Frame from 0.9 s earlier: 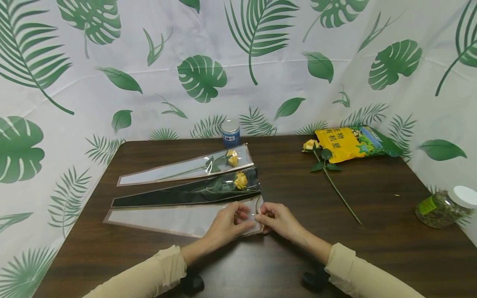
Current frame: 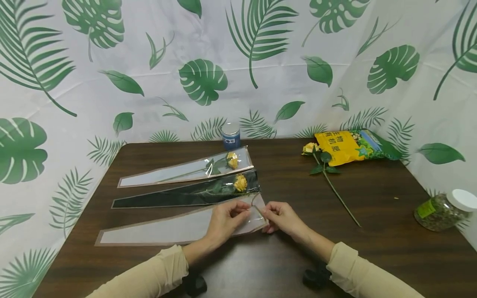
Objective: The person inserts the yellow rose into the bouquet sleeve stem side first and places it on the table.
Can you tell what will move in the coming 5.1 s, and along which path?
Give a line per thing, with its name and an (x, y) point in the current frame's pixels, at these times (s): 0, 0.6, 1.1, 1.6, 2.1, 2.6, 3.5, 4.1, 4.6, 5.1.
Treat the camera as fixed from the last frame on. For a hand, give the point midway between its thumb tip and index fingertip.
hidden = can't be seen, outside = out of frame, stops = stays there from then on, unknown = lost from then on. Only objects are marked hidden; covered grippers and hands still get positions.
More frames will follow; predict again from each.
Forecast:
yellow rose: (326, 176) (326, 176) (328, 179) (304, 168) (311, 158) (312, 155) (297, 171) (281, 186) (283, 189) (273, 196)
white bouquet sleeve with pinkish-brown border: (188, 228) (191, 231) (189, 232) (187, 230) (189, 227) (192, 226) (199, 227) stops
left hand: (253, 211) (252, 207) (253, 208) (250, 206) (252, 203) (256, 205) (263, 199) stops
right hand: (264, 215) (268, 205) (329, 181) (303, 173) (318, 148) (313, 154) (298, 172) (279, 186) (292, 174) (281, 187)

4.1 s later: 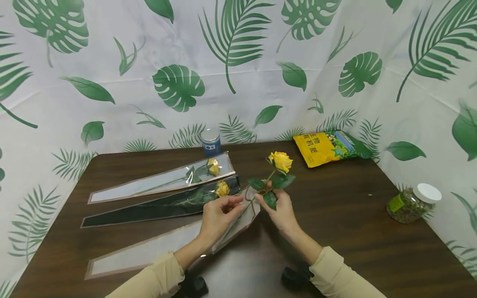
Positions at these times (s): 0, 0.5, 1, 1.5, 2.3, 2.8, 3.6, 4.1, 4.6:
yellow rose: (262, 190) (264, 193) (255, 200) (249, 211) (243, 211) (236, 219) (226, 227) (218, 233) (210, 237)
white bouquet sleeve with pinkish-brown border: (180, 239) (180, 240) (177, 238) (179, 237) (179, 238) (178, 241) (176, 238) (174, 242) (170, 250)
left hand: (247, 202) (247, 205) (246, 202) (248, 200) (245, 197) (246, 196) (246, 194) (245, 195) (223, 227)
right hand: (260, 189) (272, 177) (262, 190) (257, 194) (267, 186) (262, 194) (253, 208) (250, 214) (255, 218)

